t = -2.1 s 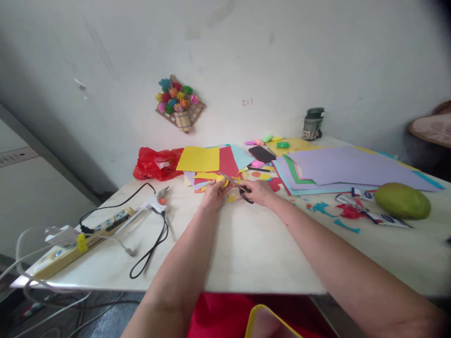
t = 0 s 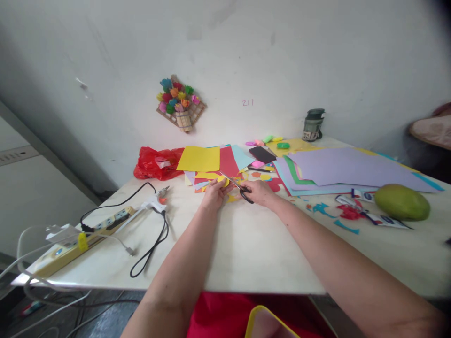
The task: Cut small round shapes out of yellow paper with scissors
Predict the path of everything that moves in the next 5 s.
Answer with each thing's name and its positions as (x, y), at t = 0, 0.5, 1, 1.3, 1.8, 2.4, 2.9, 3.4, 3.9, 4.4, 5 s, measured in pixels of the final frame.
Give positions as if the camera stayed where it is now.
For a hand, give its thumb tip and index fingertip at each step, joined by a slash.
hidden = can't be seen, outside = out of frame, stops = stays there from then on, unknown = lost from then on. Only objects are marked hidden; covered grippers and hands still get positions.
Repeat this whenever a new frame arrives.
black-handled scissors: (240, 188) (240, 188) (241, 188) (246, 184) (253, 178) (251, 174) (251, 174) (250, 178) (250, 178) (251, 177) (248, 181)
small round yellow paper piece: (223, 181) (223, 180) (222, 180) (224, 178) (227, 178) (237, 177) (239, 180) (235, 181) (240, 187) (240, 188) (237, 184)
left hand: (227, 179)/(220, 182) (227, 179)/(220, 181) (226, 178)/(220, 181) (227, 177)/(225, 180) (230, 180)/(226, 181) (235, 182)/(238, 183) (236, 181)/(239, 184) (236, 184)/(231, 186) (241, 190)/(236, 191) (240, 191)/(236, 191) (240, 186)/(235, 188)
right hand: (236, 195)/(239, 191) (237, 195)/(239, 192) (236, 194)/(239, 192) (238, 188)/(245, 191) (242, 183)/(247, 180) (239, 180)/(246, 175) (241, 179)/(246, 174) (240, 184)/(244, 177) (241, 183)/(245, 177) (242, 183)/(246, 177) (240, 186)/(242, 178)

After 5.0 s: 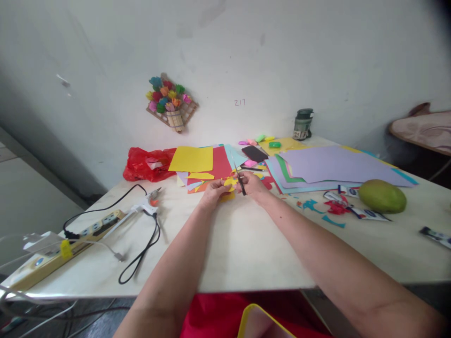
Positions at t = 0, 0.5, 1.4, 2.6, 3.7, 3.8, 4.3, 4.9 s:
black-handled scissors: (240, 180) (239, 183) (236, 187) (235, 187) stops
small round yellow paper piece: (230, 184) (222, 179) stops
left hand: (233, 186)/(227, 188) (226, 179)/(223, 180) (224, 179)/(219, 182) (223, 178)/(218, 181) stops
right hand: (232, 186)/(234, 177) (229, 187)/(236, 184) (226, 190)/(233, 191) (226, 192)/(232, 190) (228, 191)/(232, 185) stops

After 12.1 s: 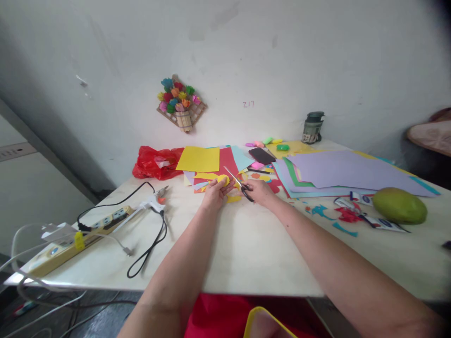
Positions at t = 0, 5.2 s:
black-handled scissors: (242, 187) (230, 199)

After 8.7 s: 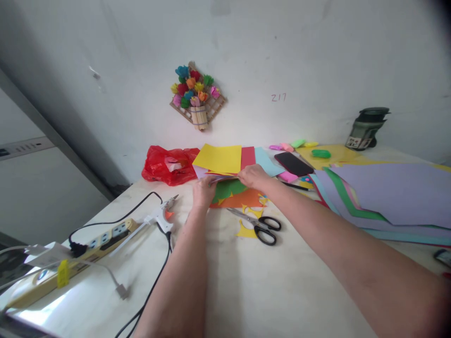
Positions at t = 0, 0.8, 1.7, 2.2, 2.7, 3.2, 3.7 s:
stack of colored paper with yellow top sheet: (230, 161) (230, 161) (233, 160) (234, 161) (235, 166) stops
orange paper sheet: (241, 200) (241, 200) (241, 199) (238, 197) (245, 193) (244, 189) (238, 204)
green paper sheet: (229, 190) (229, 190) (229, 190) (245, 186) hidden hidden (225, 204)
right hand: (240, 177)/(241, 180) (240, 175)/(240, 178) (257, 208)/(255, 199) (255, 196)/(253, 197) (253, 189)/(249, 191) (249, 191)/(248, 189) (247, 206)/(248, 207)

